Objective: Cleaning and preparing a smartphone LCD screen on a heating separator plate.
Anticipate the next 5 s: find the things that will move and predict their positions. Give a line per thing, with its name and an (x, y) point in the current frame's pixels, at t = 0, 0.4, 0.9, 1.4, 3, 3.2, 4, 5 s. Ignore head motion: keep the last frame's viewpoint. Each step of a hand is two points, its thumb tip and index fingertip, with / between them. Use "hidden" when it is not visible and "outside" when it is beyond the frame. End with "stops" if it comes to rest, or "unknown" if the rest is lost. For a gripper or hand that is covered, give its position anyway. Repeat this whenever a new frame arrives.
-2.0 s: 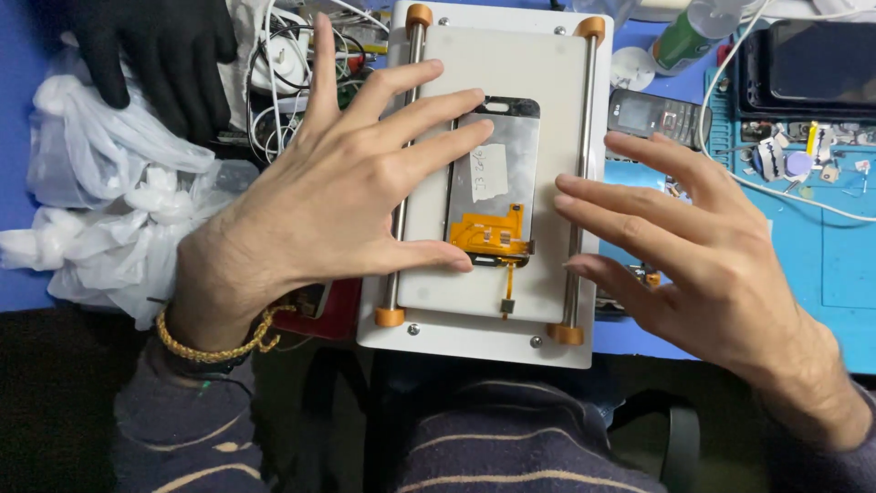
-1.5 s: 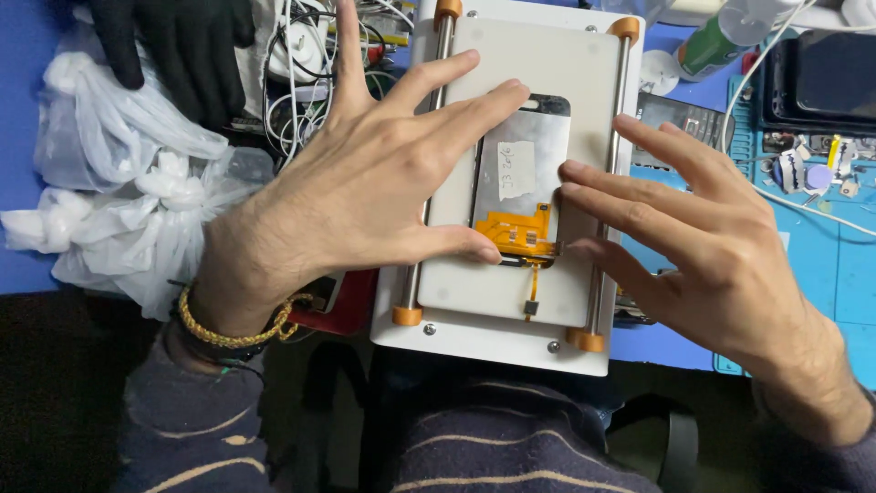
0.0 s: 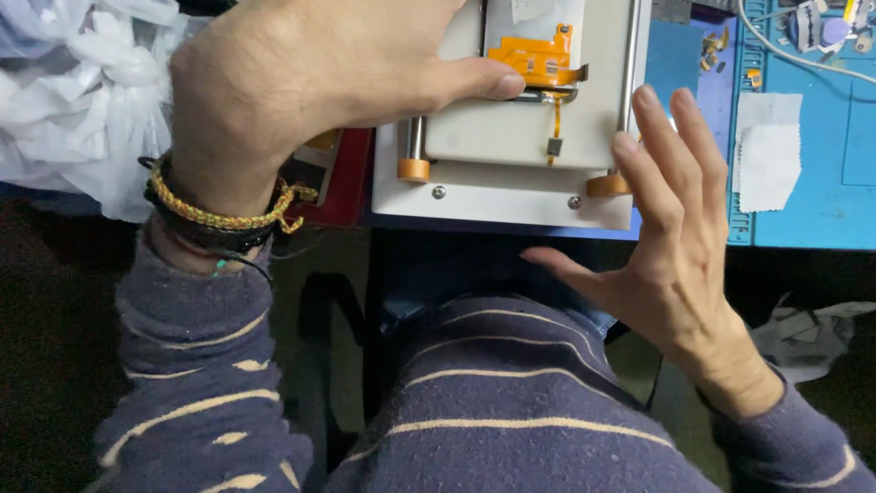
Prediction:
phone LCD screen with orange flex cable: (534, 25) (536, 11) (580, 9) (578, 13) hidden hidden outside (562, 7)
left hand: (522, 87)/(472, 5) (516, 91)/outside (535, 120)/outside (542, 131)/outside unknown
right hand: (540, 253)/(627, 142) (549, 231)/(611, 141) (555, 256)/(597, 157) (561, 272)/(596, 174) (539, 263)/(593, 185) (532, 279)/(599, 180) (603, 135)/(589, 16) (588, 159)/(603, 6)

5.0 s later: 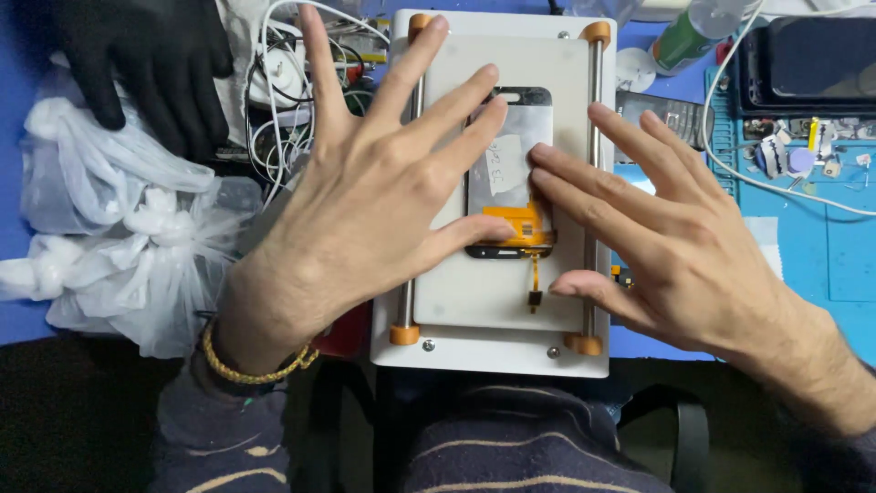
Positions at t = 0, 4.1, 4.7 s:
phone LCD screen with orange flex cable: (509, 173) (529, 159) (529, 159)
grey cleaning cloth: hidden (654, 401) outside
left hand: (506, 234)/(489, 114) (567, 443)/(591, 414) outside/(626, 451)
right hand: (552, 288)/(541, 171) outside outside

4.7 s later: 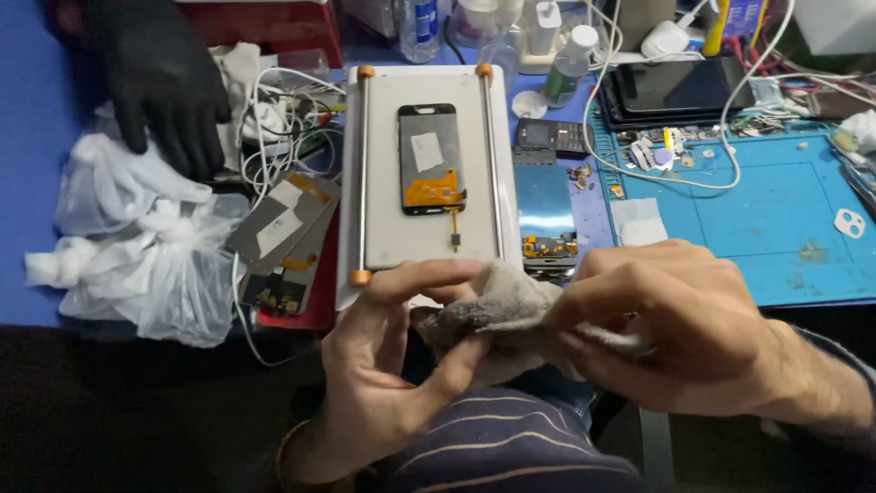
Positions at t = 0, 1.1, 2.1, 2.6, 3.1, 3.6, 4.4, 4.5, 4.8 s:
grey cleaning cloth: (504, 318) (544, 336) (517, 215) (603, 204) (612, 221) (561, 288) (511, 269) (523, 266) (482, 262)
clear spray bottle: (502, 45) (502, 45) (607, 192) (710, 336) (719, 319) (562, 8) (500, 37) stops
left hand: (483, 346)/(473, 273) (525, 359)/(521, 336) (498, 246)/(509, 191) (601, 254)/(623, 184) (591, 297)/(595, 218) (525, 319)/(552, 271) (498, 300)/(508, 268) (516, 319)/(521, 293) (486, 295)/(490, 250)
right hand: (555, 352)/(566, 304) (593, 20)/outside unknown

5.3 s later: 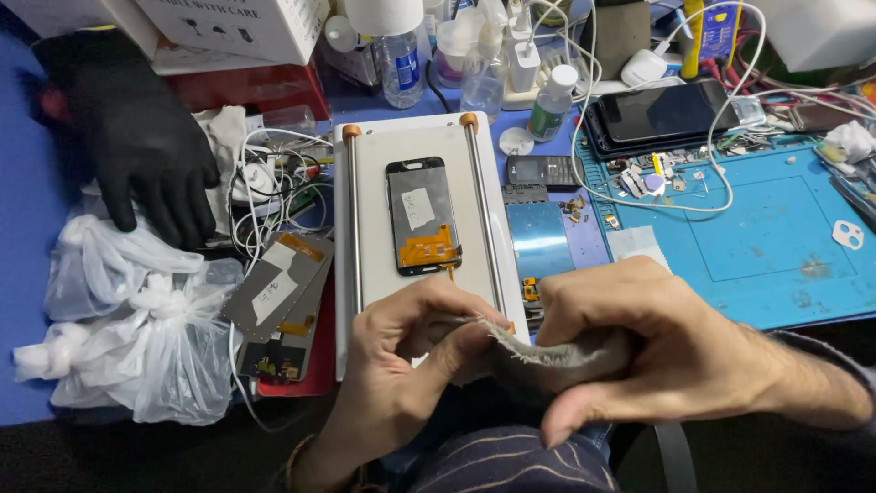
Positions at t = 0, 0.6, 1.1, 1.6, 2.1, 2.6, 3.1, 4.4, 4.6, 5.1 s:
grey cleaning cloth: (541, 359) (671, 304) (724, 246) (718, 255) (541, 203) (585, 225) (566, 203) (460, 181) (461, 180) (468, 200)
left hand: (486, 334)/(490, 323) (554, 373)/(531, 285) (447, 336)/(440, 311) (445, 333)/(400, 261) (463, 351)/(428, 269) (482, 329)/(433, 240) (495, 334)/(438, 246) (456, 299)/(432, 259) (456, 296)/(432, 256) (452, 292)/(426, 253)
right hand: (553, 427)/(569, 364) (628, 331)/(657, 276) (674, 232)/(680, 223) (705, 242)/(705, 241) (538, 221)/(517, 209) (573, 235)/(563, 223) (561, 236)/(542, 202) (489, 204)/(452, 197) (480, 197)/(448, 195) (481, 204)/(452, 203)

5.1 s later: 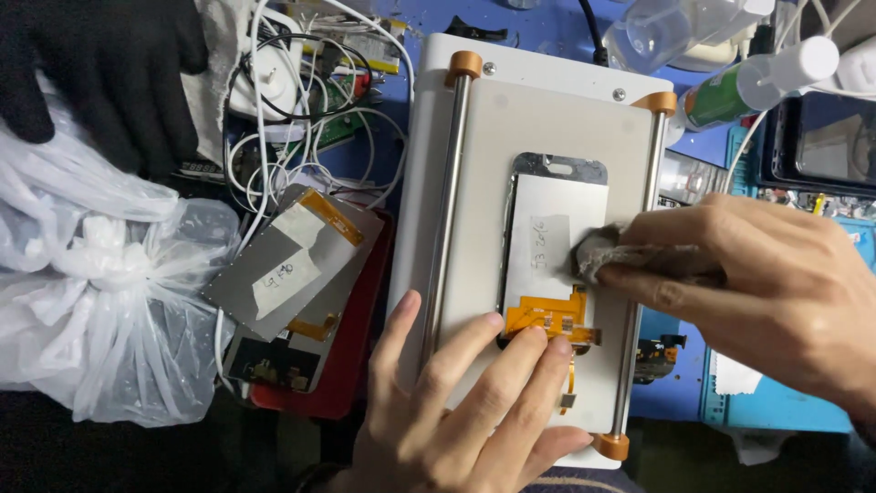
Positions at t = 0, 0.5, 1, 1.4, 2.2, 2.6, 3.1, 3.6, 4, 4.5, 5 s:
grey cleaning cloth: (630, 256) (612, 189) (653, 199) (643, 192) (585, 155) (629, 160) (564, 152) (618, 159) (639, 160) (606, 159) (580, 160)
left hand: (592, 431)/(557, 341) (595, 435)/(560, 345) (600, 445)/(566, 345) (599, 440)/(564, 346) (595, 440)/(563, 343) (589, 437)/(559, 343) (607, 454)/(563, 343) (615, 473)/(566, 346) (611, 468)/(568, 347) stops
right hand: (641, 265)/(607, 257) (659, 223)/(586, 204) (691, 229)/(602, 209) (688, 231)/(602, 202) (642, 176)/(559, 163) (658, 185)/(591, 174) (622, 187)/(547, 166) (657, 186)/(579, 170) (657, 192)/(586, 173) (631, 191)/(570, 173) (630, 208)/(558, 175)

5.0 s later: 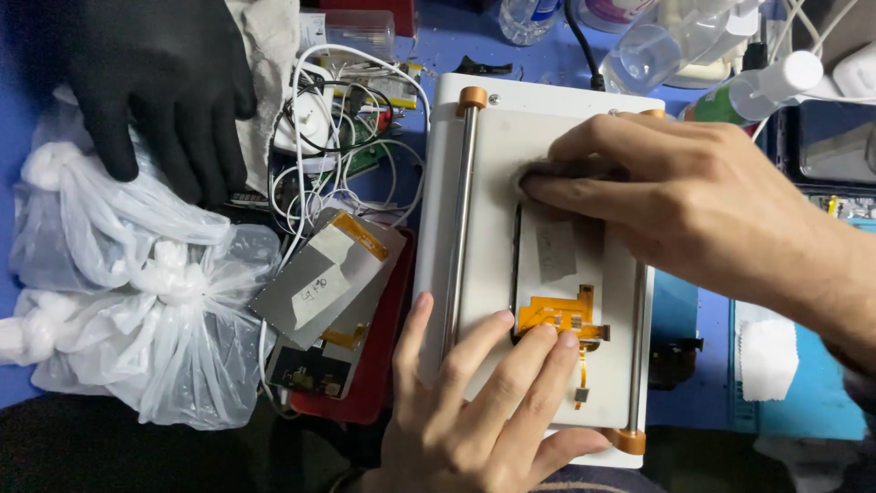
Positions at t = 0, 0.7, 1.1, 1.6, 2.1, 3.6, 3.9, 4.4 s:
phone LCD screen with orange flex cable: (561, 256) (553, 259) (563, 260) (563, 263) (548, 258) (534, 254) (530, 250) (531, 306)
grey cleaning cloth: (564, 174) (628, 187) (717, 227) (637, 186) (554, 162) (509, 202) (499, 194) hidden
left hand: (606, 445)/(564, 344) (601, 438)/(560, 344) (603, 430)/(565, 343) (602, 426)/(563, 341) (583, 426)/(549, 342) (575, 424)/(534, 337) stops
right hand: (613, 214)/(545, 187) (647, 230)/(601, 195) (719, 261)/(687, 224) (662, 218)/(616, 192) (601, 190)/(543, 175) (520, 211)/(492, 193) (513, 217)/(490, 208) (520, 265)/(487, 265)

